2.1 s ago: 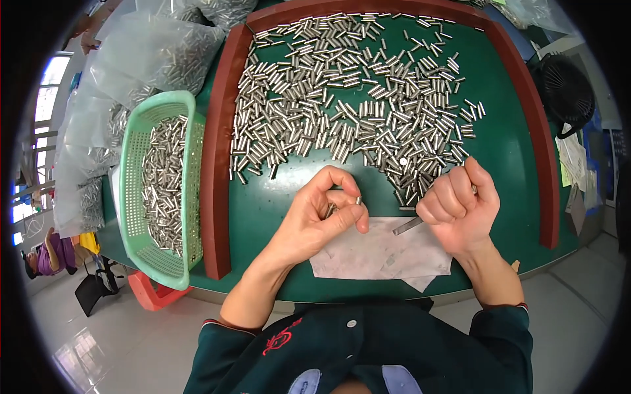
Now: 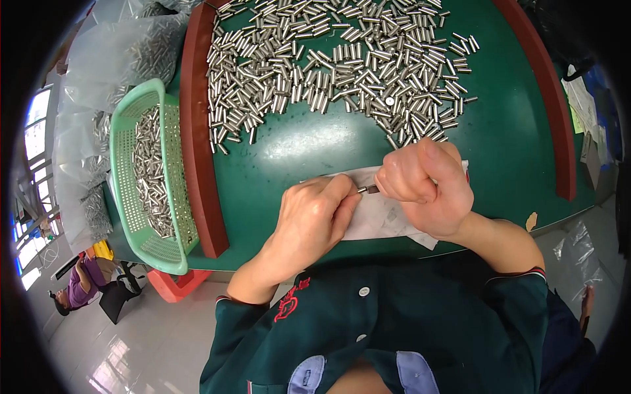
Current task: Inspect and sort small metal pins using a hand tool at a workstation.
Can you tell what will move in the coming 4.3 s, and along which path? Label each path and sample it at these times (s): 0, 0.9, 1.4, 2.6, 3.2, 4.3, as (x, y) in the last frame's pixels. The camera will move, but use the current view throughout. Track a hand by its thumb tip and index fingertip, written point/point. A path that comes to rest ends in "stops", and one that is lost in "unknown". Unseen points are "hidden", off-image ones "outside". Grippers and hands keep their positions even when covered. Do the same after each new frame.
flat metal scraping tool: (373, 189) (415, 174) (415, 182) (388, 193) (381, 190) (382, 188)
small metal pin: hidden hidden hidden (367, 178) (340, 160) hidden
left hand: (350, 198)/(345, 197) (302, 124)/(301, 131) (314, 116)/(308, 115) (356, 184)/(352, 184) (331, 161)/(335, 161) (313, 118)/(306, 111)
right hand: (425, 136)/(433, 194) (485, 109)/(480, 167) (481, 116)/(477, 174) (443, 138)/(441, 191) (427, 141)/(436, 191) (429, 130)/(437, 182)

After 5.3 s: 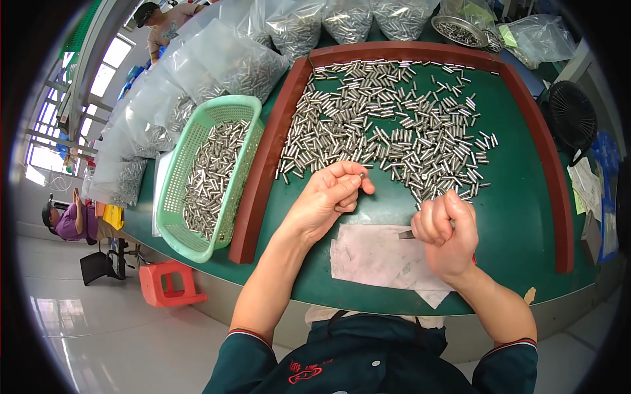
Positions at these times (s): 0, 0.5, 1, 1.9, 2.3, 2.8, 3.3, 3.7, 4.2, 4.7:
small metal pin: (362, 175) (355, 175) (349, 174) hidden hidden hidden hidden hidden hidden hidden
left hand: (357, 177)/(363, 173) (346, 167)/(363, 172) (344, 167)/(364, 170) (343, 174)/(343, 165) (358, 179)/(362, 168) (360, 199)/(380, 185) (365, 207)/(384, 194) (355, 190)/(365, 183) (233, 286)/(243, 274) (224, 327)/(215, 316)

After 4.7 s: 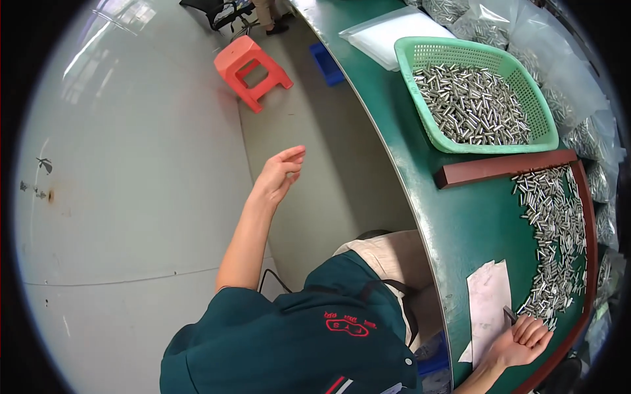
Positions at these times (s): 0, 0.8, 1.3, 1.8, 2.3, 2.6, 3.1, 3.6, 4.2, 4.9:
flat metal scraping tool: (510, 314) (512, 317) (517, 321) (518, 322) (516, 320) (516, 319) (517, 320) (518, 319) (526, 323) (536, 333)
pile of metal pins: (557, 241) (557, 241) (550, 258) (550, 265) stops
left hand: (295, 167)/(298, 149) (444, 215)/(472, 202) (554, 224)/(563, 186) (534, 259)/(557, 234) (520, 295)/(549, 281) (526, 293)/(555, 274) (537, 246)/(551, 224) (524, 272)/(552, 245) (539, 265)/(550, 260) (528, 268)/(531, 266)
right hand: (550, 331)/(527, 349) (508, 340)/(495, 348) (508, 334)/(497, 343) (503, 331)/(494, 341) (495, 331)/(489, 340) (494, 332)/(489, 341) (498, 331)/(492, 342) (498, 331)/(491, 340) (526, 345)/(508, 351) (550, 364)/(529, 368)

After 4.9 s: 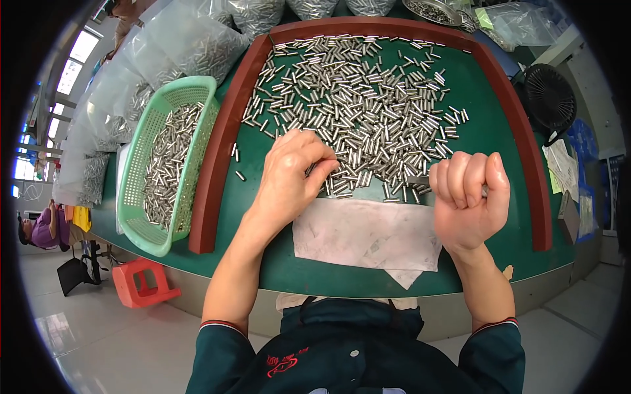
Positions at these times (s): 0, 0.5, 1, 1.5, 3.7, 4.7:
flat metal scraping tool: (418, 180) (402, 193) (403, 193) hidden (373, 210) hidden
small metal pin: hidden (332, 170) (347, 168) (342, 163) (361, 215) (339, 185)
left hand: (329, 164)/(325, 160) (329, 175)/(329, 166) (342, 175)/(340, 166) (335, 163)/(341, 160) (351, 218)/(352, 213) (331, 175)/(344, 175)
right hand: (493, 156)/(475, 202) (463, 166)/(452, 212) (456, 168)/(449, 214) unknown

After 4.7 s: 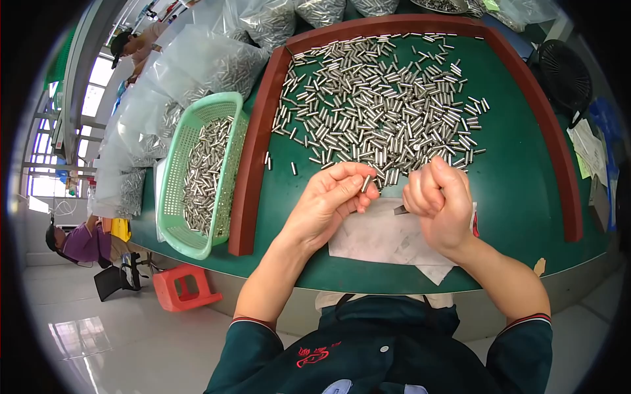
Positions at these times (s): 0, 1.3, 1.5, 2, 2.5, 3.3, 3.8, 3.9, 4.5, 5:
small metal pin: hidden (390, 209) (389, 210) (375, 190) (350, 174) hidden hidden hidden hidden hidden
small metal pin: hidden hidden hidden hidden hidden (357, 185) (357, 189) (363, 184) (349, 172) (350, 175)
left hand: (357, 176)/(370, 175) (379, 214)/(373, 214) (379, 215)/(374, 214) (370, 193)/(371, 190) (342, 164)/(361, 166) (349, 189)/(351, 182) (351, 193)/(352, 185) (353, 193)/(349, 186) (343, 169)/(354, 157) (345, 173)/(345, 166)

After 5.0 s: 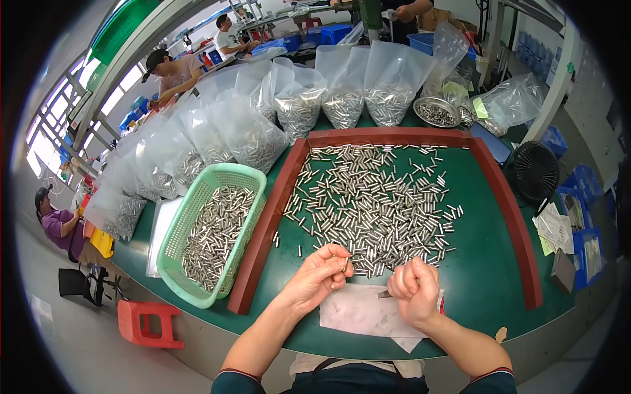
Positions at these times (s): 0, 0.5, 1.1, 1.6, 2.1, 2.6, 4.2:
small metal pin: hidden hidden (349, 278) (346, 263) (340, 256) (338, 255) hidden
left hand: (343, 262)/(343, 256) (326, 246)/(337, 250) (343, 277)/(343, 271) (342, 256)/(349, 257) (336, 251)/(345, 255) (334, 250)/(346, 256) (352, 274)/(354, 268)

